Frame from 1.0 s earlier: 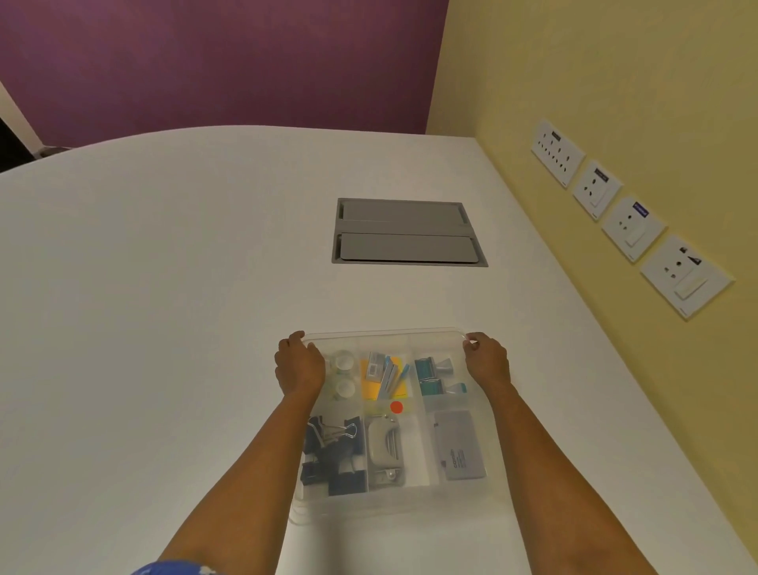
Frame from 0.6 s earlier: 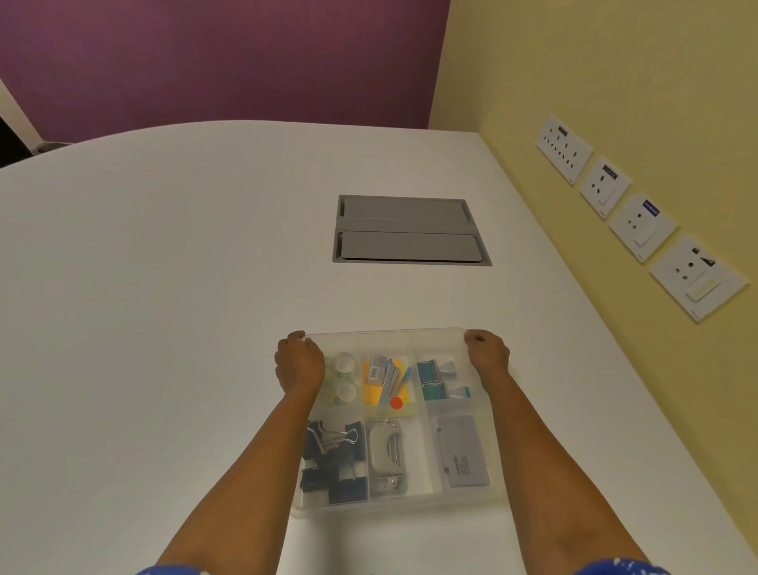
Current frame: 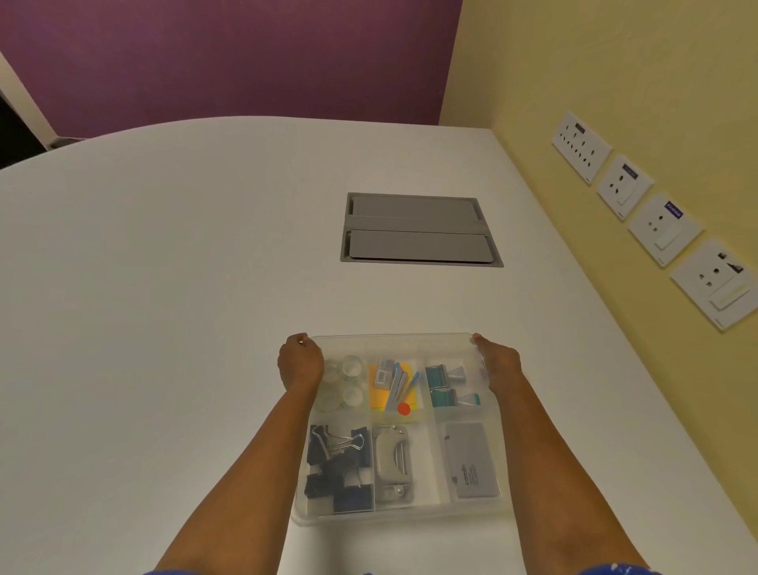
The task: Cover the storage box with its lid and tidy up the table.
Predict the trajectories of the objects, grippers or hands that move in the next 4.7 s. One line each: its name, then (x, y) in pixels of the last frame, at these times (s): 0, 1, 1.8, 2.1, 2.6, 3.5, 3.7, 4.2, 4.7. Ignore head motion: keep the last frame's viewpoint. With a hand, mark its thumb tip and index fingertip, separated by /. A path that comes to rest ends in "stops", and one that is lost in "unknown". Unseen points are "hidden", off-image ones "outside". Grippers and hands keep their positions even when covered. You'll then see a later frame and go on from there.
left hand: (300, 341)/(301, 338) (304, 334)/(309, 346) (300, 408)/(302, 405) (299, 455)/(294, 444) (322, 478)/(304, 440) (331, 461)/(314, 423) (340, 425)/(326, 391) (351, 369)/(335, 339) (360, 371)/(345, 339)
right hand: (469, 334)/(478, 352) (473, 333)/(480, 352) (499, 403)/(498, 414) (509, 441)/(503, 450) (497, 469)/(508, 434) (484, 457)/(494, 419) (459, 423)/(470, 390) (426, 368)/(437, 338) (421, 369)/(430, 338)

